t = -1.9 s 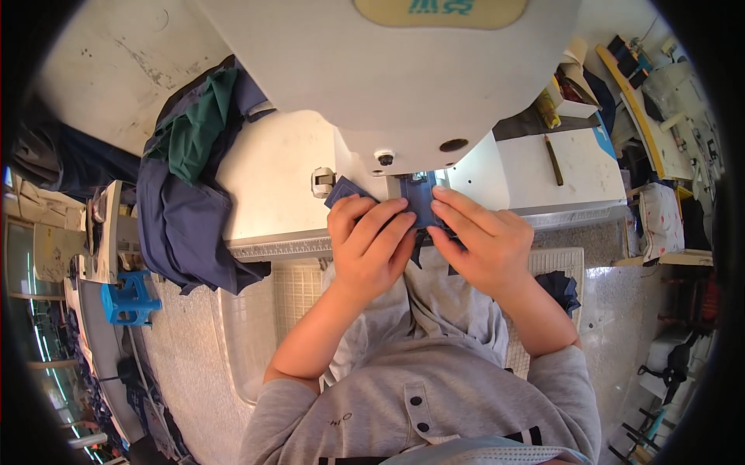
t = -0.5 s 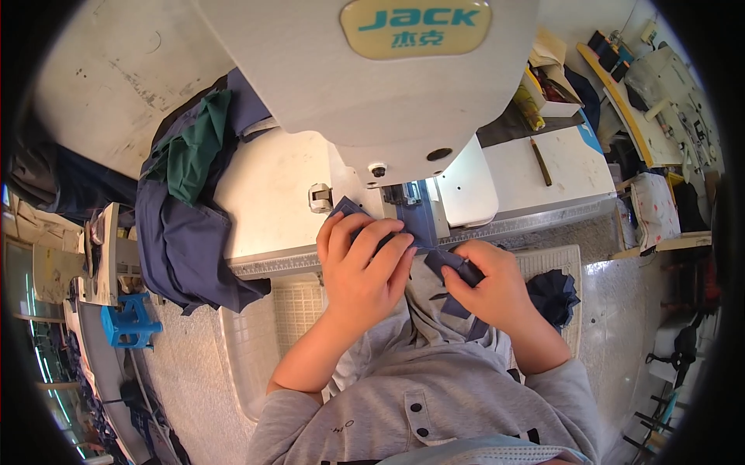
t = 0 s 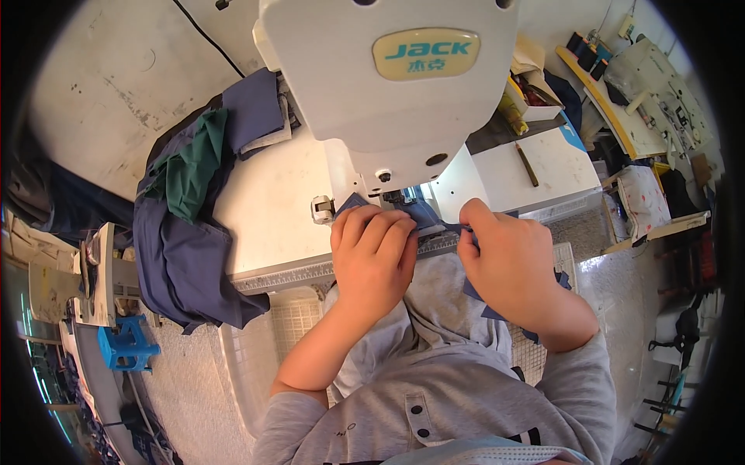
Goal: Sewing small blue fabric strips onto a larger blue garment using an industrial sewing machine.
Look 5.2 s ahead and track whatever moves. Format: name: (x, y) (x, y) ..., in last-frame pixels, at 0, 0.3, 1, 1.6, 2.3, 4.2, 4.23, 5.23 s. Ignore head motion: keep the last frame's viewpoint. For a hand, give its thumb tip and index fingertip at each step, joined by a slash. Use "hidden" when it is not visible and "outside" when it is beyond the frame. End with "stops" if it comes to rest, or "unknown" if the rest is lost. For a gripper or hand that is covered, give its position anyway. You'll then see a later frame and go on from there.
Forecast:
chain of small blue fabric strips: (424, 217) (424, 214) (433, 209) (406, 216) (409, 225) (413, 227) (415, 226) (420, 233)
left hand: (407, 234)/(410, 224) (410, 232)/(408, 218) (408, 231)/(408, 221) (398, 247)/(401, 229) (399, 245)/(400, 227) (398, 248)/(403, 228) (398, 250)/(403, 229) (404, 256)/(407, 242)
right hand: (460, 239)/(470, 231) (457, 234)/(464, 219) (451, 232)/(450, 218) (420, 243)/(420, 227) (418, 245)/(422, 215) (423, 249)/(432, 226) (426, 252)/(435, 229) (461, 268)/(468, 259)

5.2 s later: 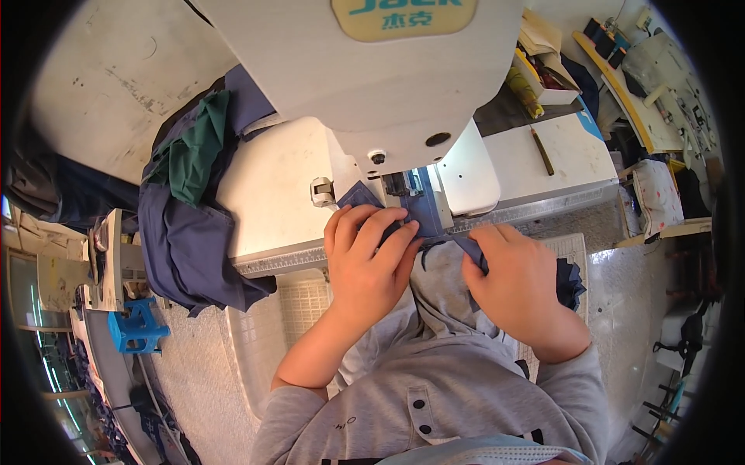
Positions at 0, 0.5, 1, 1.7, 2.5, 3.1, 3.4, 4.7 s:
chain of small blue fabric strips: (426, 219) (429, 217) (422, 209) (423, 209) (412, 202) (414, 205) stops
left hand: (409, 242)/(412, 228) (409, 229)/(408, 214) (401, 223)/(402, 211) (392, 222)/(400, 213) (391, 233)/(399, 211) (400, 234)/(401, 210) (393, 232)/(401, 210) (402, 238)/(402, 212)
right hand: (469, 257)/(476, 249) (465, 235)/(464, 211) (453, 244)/(460, 228) (459, 229)/(455, 211) (422, 235)/(425, 211) (424, 232)/(431, 204) (423, 230)/(431, 204) (425, 242)/(435, 217)

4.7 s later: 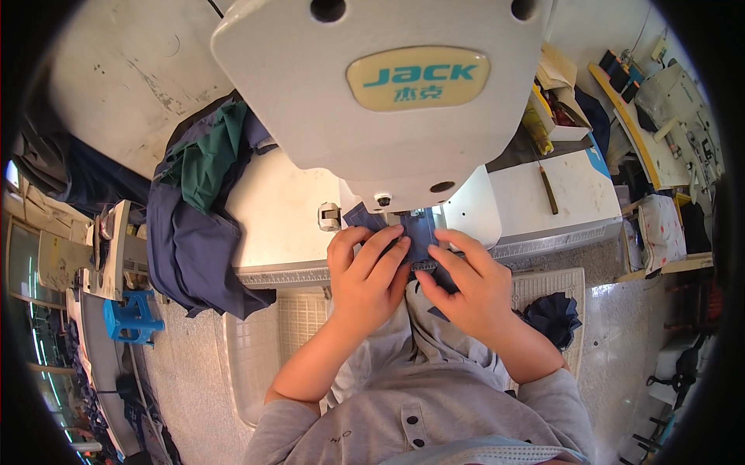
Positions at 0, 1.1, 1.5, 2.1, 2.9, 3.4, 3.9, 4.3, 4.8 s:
chain of small blue fabric strips: (419, 238) (427, 248) (429, 243) (441, 242) (432, 233) (412, 229) stops
left hand: (402, 265)/(404, 241) (405, 269)/(409, 251) (405, 257)/(407, 241) (409, 249)/(419, 235) (399, 261)/(408, 255) (406, 255)/(406, 241) (409, 256)/(407, 243) (405, 252)/(406, 241) (409, 257)/(406, 244)
right hand: (424, 272)/(436, 249) (464, 287)/(476, 279) (468, 264)/(466, 248) (459, 259)/(462, 235) (447, 267)/(445, 244) (428, 259)/(427, 230) stops

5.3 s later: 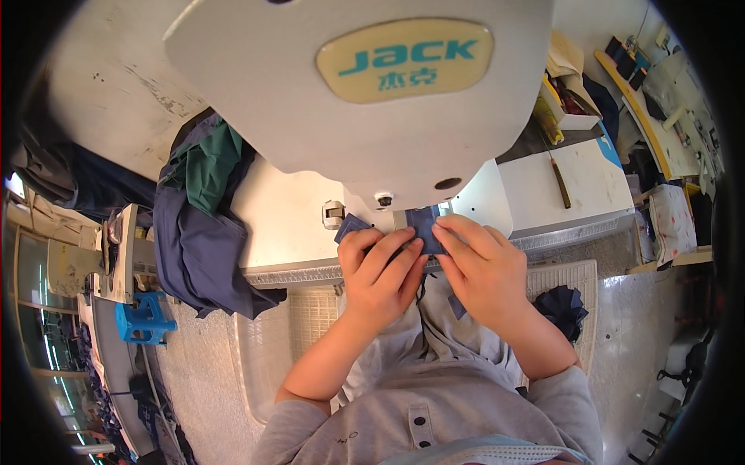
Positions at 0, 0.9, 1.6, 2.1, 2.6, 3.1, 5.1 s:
chain of small blue fabric strips: (424, 230) (430, 244) (431, 248) (455, 238) (452, 264) (449, 259) (433, 302)
slim dark metal file: (560, 181) (560, 181) (560, 181) (560, 181) (560, 181) (583, 136) hidden
left hand: (420, 256)/(417, 242) (415, 268)/(417, 250) (411, 267)/(418, 256) (419, 254)/(423, 241) (418, 250)/(431, 240) (413, 242)/(424, 230) (409, 287)/(419, 281)
right hand: (441, 261)/(439, 228) (427, 292)/(444, 277) (480, 286)/(486, 267) (466, 263)/(472, 239) (550, 197)/(564, 188) (579, 148)/(582, 148) (456, 318)/(467, 281)

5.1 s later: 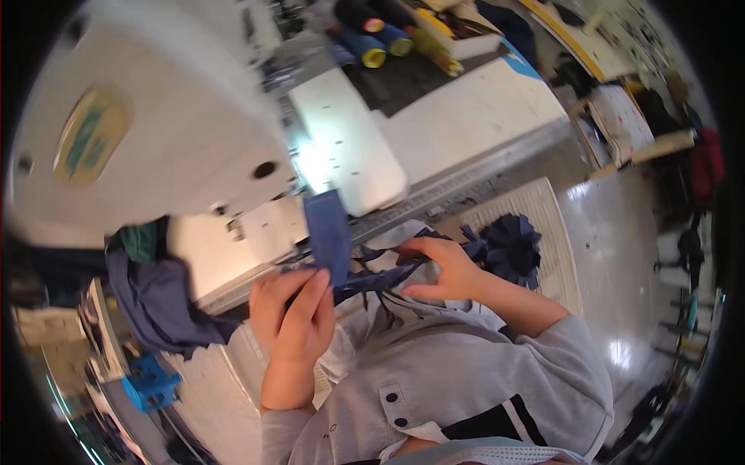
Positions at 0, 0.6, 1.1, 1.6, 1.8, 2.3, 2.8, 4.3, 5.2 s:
chain of small blue fabric strips: (367, 279) (456, 270) (564, 283) (546, 279) (546, 313) (385, 263) (342, 235) (332, 215) (331, 213)
left hand: (330, 274)/(330, 269) (358, 315)/(360, 303) (284, 317)/(271, 303) (265, 329)/(249, 315) (258, 332)/(244, 322) (367, 284)/(371, 280) (333, 270)/(333, 260) (322, 243)/(320, 230) (324, 240)/(320, 229)
right hand: (404, 284)/(402, 245) (571, 230)/(565, 234) (673, 217)/(659, 220) (623, 235)/(601, 244) (702, 281)/(664, 296) (438, 282)/(442, 232) (380, 257)/(358, 239) (357, 229)/(346, 204) (362, 225)/(347, 200)

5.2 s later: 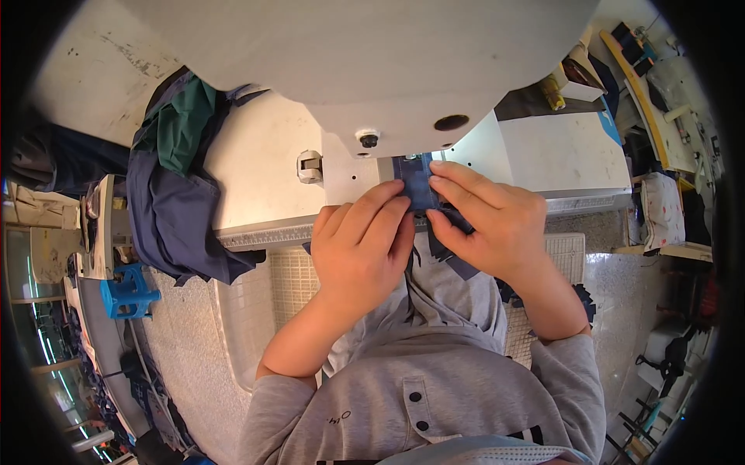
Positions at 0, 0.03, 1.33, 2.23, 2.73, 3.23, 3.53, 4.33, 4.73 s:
chain of small blue fabric strips: (417, 188) (417, 187) (423, 207) (446, 209) (455, 198) (452, 189) (451, 193) (415, 191) (415, 191)
left hand: (396, 213)/(403, 201) (396, 213)/(403, 201) (403, 226)/(406, 213) (404, 221)/(411, 209) (411, 210)/(425, 193) (406, 206)/(419, 189) (408, 203)/(415, 190) (404, 218)/(405, 196) (395, 218)/(403, 199)
right hand: (441, 213)/(439, 182) (441, 213)/(439, 182) (420, 252)/(437, 231) (472, 232)/(473, 210) (468, 223)/(473, 201) (463, 218)/(470, 204) (465, 215)/(470, 199) (430, 216)/(434, 196) (429, 218)/(434, 196)

